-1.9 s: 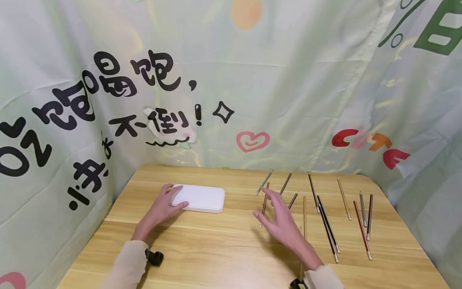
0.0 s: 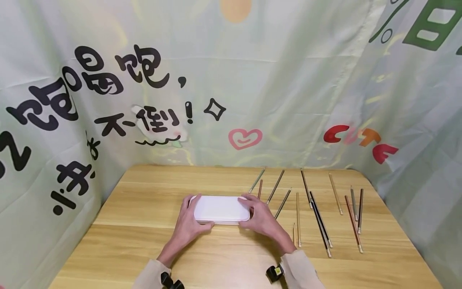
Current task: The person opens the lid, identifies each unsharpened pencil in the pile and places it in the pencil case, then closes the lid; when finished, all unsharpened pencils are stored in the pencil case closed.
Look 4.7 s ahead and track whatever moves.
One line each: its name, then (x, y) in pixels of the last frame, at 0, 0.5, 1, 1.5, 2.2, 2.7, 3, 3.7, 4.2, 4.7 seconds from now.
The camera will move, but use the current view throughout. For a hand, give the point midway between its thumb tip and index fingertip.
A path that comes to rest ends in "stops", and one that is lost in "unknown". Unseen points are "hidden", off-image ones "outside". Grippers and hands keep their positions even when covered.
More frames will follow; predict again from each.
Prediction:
white plastic pencil case: (222, 210) (218, 210) (219, 206) (220, 200) stops
left hand: (210, 210) (201, 209) (202, 210) stops
right hand: (243, 212) (243, 210) (250, 186) (252, 179) (250, 181) (252, 180) (257, 181) (297, 189) (352, 192) (372, 207)

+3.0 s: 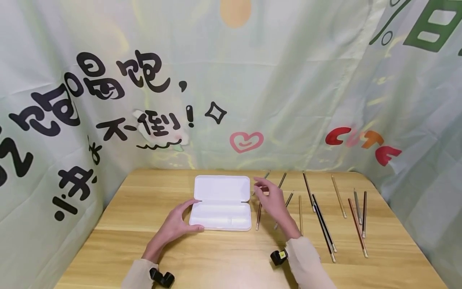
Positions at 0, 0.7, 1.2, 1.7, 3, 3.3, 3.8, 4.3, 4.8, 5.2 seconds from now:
dark striped pencil: (365, 214) (365, 214) (365, 214) (365, 214) (363, 198) (343, 193) (307, 199) (277, 198) (246, 195) (232, 196)
right hand: (259, 184) (299, 192) (355, 195) (376, 210) (372, 212) (356, 203) (323, 206) (292, 205) (264, 199) (247, 199)

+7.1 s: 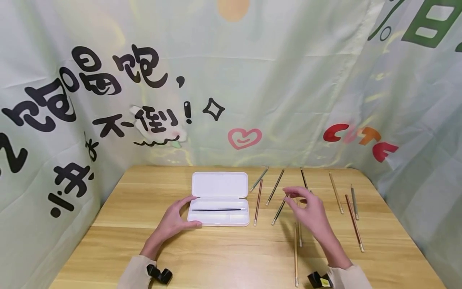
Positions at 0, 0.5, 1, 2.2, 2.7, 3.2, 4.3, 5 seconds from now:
red pencil: (354, 222) (354, 222) (354, 222) (341, 208) (313, 197) (287, 191) (232, 194) (217, 204)
right hand: (289, 195) (331, 201) (356, 217) (354, 220) (331, 208) (309, 201) (252, 196) (233, 204)

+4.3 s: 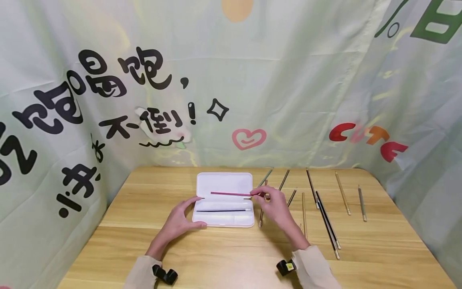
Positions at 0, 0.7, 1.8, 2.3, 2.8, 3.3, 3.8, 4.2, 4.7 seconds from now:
red pencil: (237, 194) (221, 205) (223, 209) stops
black striped pencil: (328, 219) (328, 219) (328, 219) (328, 219) (328, 219) (328, 216) (329, 213) (314, 202) (288, 201)
right hand: (256, 197) (237, 204) (265, 201) (293, 202) (329, 210) (338, 226) (341, 224) (328, 215) (303, 208)

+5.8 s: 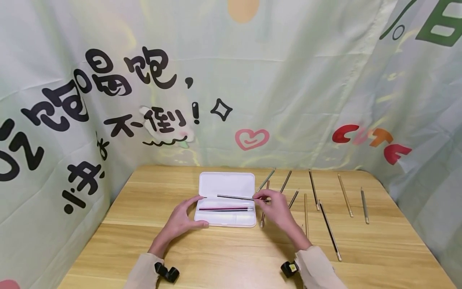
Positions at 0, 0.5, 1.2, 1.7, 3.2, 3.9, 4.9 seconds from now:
black striped pencil: (243, 198) (229, 203) (225, 206) stops
tan wooden pencil: (306, 221) (306, 221) (306, 221) (306, 221) (310, 220) (309, 216) (264, 201)
right hand: (258, 200) (242, 202) (239, 203) (255, 203) (313, 222) (314, 219) (274, 205)

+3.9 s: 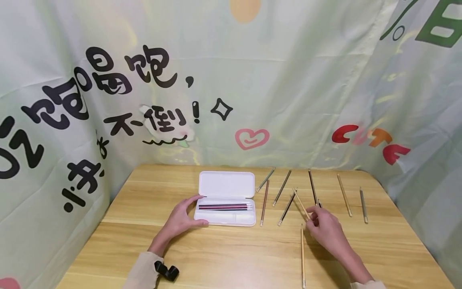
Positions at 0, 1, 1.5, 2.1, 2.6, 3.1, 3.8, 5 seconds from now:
tan wooden pencil: (308, 215) (264, 200) (247, 197) (227, 203) stops
right hand: (313, 218) (274, 204) (258, 200) (241, 203) (238, 202) (248, 198) (281, 186) (289, 190)

